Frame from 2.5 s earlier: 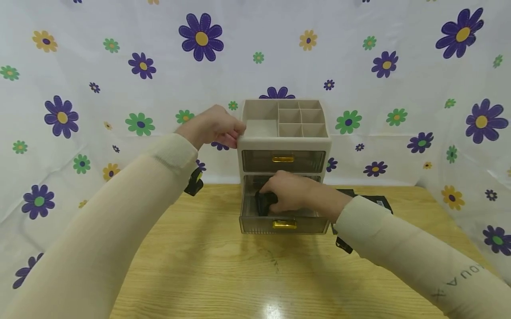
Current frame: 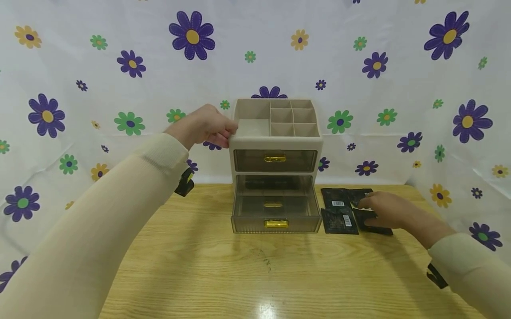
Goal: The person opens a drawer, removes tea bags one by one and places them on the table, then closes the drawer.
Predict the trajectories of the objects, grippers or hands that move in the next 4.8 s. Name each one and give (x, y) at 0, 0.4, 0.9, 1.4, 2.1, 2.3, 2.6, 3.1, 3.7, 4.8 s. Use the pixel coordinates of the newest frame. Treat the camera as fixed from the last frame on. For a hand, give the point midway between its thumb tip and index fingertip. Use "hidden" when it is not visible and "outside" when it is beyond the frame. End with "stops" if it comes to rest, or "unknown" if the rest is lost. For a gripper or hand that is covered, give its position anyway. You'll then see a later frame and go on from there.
translucent drawer with gold handle: (276, 217) (276, 217) (276, 217) (275, 218) (275, 210) (275, 206) (274, 201) (274, 196) (275, 183) (274, 183)
right hand: (346, 213) (323, 193) (284, 209) (264, 222) (265, 210) (263, 206) (262, 202) (261, 192) (264, 182) (265, 202)

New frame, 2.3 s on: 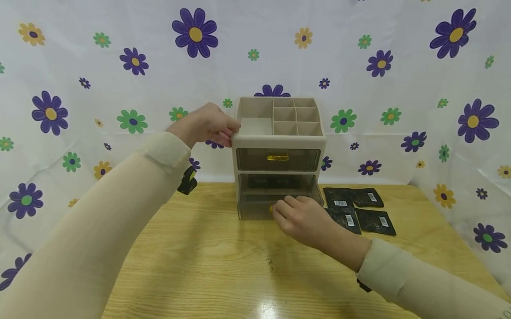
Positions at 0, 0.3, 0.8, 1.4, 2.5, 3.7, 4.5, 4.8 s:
translucent drawer with gold handle: (277, 205) (277, 200) (276, 195) (277, 182) stops
translucent drawer with gold handle: hidden hidden hidden (275, 203) (274, 203) (275, 214) (276, 228) (277, 228)
right hand: (266, 205) (264, 201) (263, 191) (266, 181) (267, 201) (268, 216) (267, 233) (269, 236)

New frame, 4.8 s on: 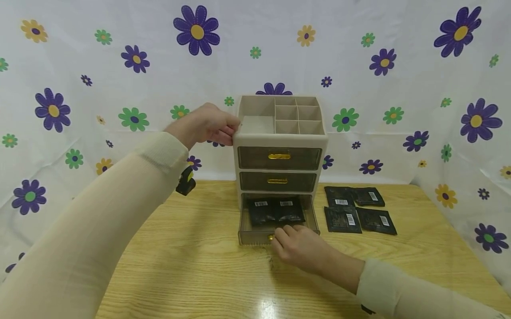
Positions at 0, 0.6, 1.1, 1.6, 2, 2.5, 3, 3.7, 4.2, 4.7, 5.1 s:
black tea bag packet: (290, 210) (290, 210) (283, 211) (283, 212) (281, 211) (288, 212) (311, 215) (349, 219) (342, 237) (341, 246) (345, 249)
right hand: (270, 234) (268, 227) (270, 213) (275, 215) (277, 213) (282, 209) (292, 204) (331, 218) (332, 235) (322, 239) (309, 221)

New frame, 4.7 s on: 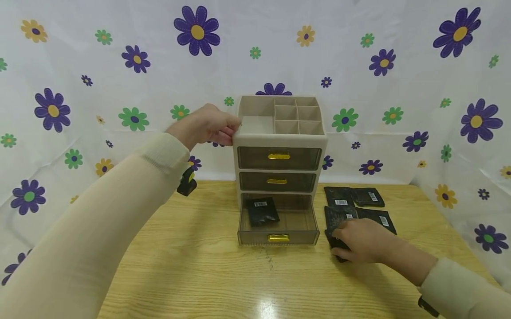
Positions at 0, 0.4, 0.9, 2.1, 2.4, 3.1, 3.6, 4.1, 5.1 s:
black tea bag packet: (263, 212) (263, 212) (263, 212) (264, 219) (268, 213) (320, 211) (370, 222) (379, 233) (381, 245)
right hand: (322, 239) (309, 221) unknown

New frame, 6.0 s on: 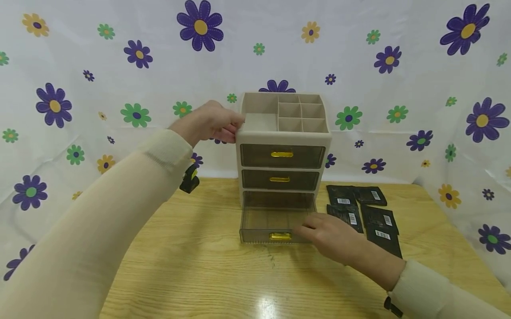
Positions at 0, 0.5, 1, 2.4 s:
translucent drawer with gold handle: (279, 226) (279, 226) (278, 226) (278, 204)
right hand: (289, 229) (283, 229) (268, 234) (267, 205)

